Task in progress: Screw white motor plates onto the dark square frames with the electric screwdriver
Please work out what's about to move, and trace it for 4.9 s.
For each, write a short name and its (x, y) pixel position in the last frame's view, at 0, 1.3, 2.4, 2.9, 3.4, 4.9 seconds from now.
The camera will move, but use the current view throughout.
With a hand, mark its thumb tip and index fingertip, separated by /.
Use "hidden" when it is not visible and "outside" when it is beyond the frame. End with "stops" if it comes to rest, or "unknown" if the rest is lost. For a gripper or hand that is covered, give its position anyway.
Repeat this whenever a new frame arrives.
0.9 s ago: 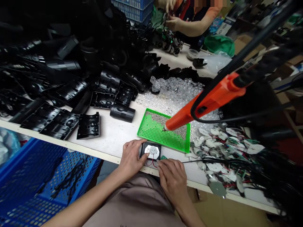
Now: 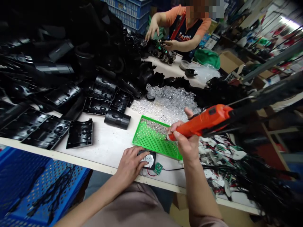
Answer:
orange electric screwdriver: (203, 122) (215, 125) hidden (176, 119) (167, 122) (198, 166)
right hand: (174, 131)/(185, 113) (178, 130)/(172, 112) unknown

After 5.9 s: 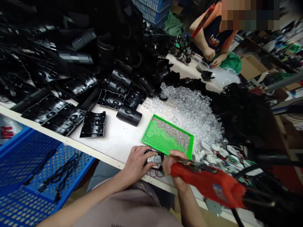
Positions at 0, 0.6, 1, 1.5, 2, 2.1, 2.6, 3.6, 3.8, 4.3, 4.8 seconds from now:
orange electric screwdriver: (194, 146) (183, 122) (179, 124) (203, 158) (205, 170) (209, 168) (211, 172) (208, 149) (208, 145) (175, 126) (206, 127)
left hand: (155, 162)/(157, 155) (148, 161)/(152, 150) (149, 161)/(152, 150) (149, 162)/(153, 151) (151, 162)/(152, 150) (151, 162)/(151, 153) (151, 162)/(150, 153) (150, 162)/(151, 153) stops

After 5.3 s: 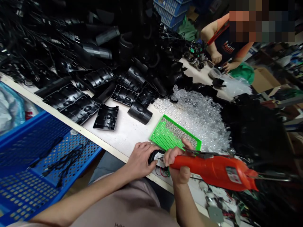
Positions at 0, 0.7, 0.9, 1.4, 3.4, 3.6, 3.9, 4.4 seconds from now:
orange electric screwdriver: (215, 170) (210, 170) (209, 169) (205, 169) (223, 113) stops
white motor plate with circuit board and cord: (160, 160) (158, 161) (158, 162) (157, 157) (161, 159) (151, 148) (158, 147) (80, 139)
left hand: (156, 161)/(160, 150) (155, 161)/(160, 151) (155, 161)/(161, 151) (155, 159)/(160, 150) (184, 174)/(183, 162) (173, 157)/(173, 152) (175, 154)/(178, 156) (49, 151)/(81, 141)

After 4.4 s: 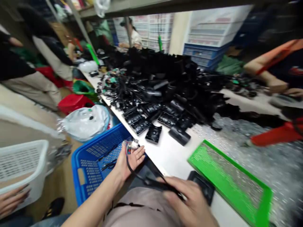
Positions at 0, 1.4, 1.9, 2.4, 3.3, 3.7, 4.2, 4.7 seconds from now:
white motor plate with circuit board and cord: (133, 146) (128, 140) stops
clear round lens disc: hidden hidden (253, 163) (210, 183) (204, 181) (202, 180) (206, 177) (206, 177)
right hand: (165, 192)/(157, 182) (210, 131)/(206, 130) (262, 167)/(254, 170) (229, 201)/(223, 197) (212, 194)/(204, 182) (198, 187)/(205, 178) outside unknown

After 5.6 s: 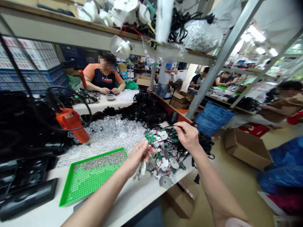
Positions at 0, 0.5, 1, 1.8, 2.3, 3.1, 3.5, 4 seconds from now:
white motor plate with circuit board and cord: (149, 155) (148, 164) (135, 171) (108, 188) outside (89, 216) (89, 214) (90, 213)
left hand: (149, 141)/(155, 145) (142, 154)/(152, 153) (138, 166)/(139, 163) (109, 179)/(115, 173) outside/(71, 213) outside/(79, 209) (84, 217)/(83, 207) (83, 215)/(82, 205)
right hand: (175, 127)/(173, 127) (168, 119)/(167, 118) (175, 139)/(172, 142) (115, 197)/(112, 183) outside/(85, 226) (94, 221)/(90, 212) (94, 221)/(89, 211) outside/(99, 219)

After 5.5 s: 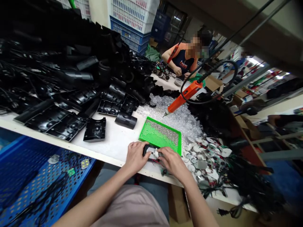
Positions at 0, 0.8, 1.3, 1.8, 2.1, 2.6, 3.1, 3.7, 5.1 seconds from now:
orange electric screwdriver: (185, 96) (185, 96) (189, 115) (173, 115) (169, 118) (169, 120) (187, 115) (191, 129) (182, 143)
white motor plate with circuit board and cord: (154, 153) (153, 154) (153, 154) (148, 152) (148, 152) (148, 152) (147, 150) (148, 150) (147, 152)
left hand: (149, 152)/(149, 145) (146, 154)/(148, 144) (153, 155)/(154, 149) (147, 153)/(149, 146) (147, 153)/(149, 147) (147, 153)/(149, 147) (144, 151)/(145, 142) (148, 153)/(150, 153) (148, 153)/(149, 147)
right hand: (160, 156)/(156, 152) (162, 157)/(159, 145) (172, 119)/(179, 110) (161, 115)/(156, 114) (158, 119)/(153, 119) (155, 121)/(152, 118) (174, 116)/(163, 112) (177, 134)/(163, 126) (161, 143)/(157, 139)

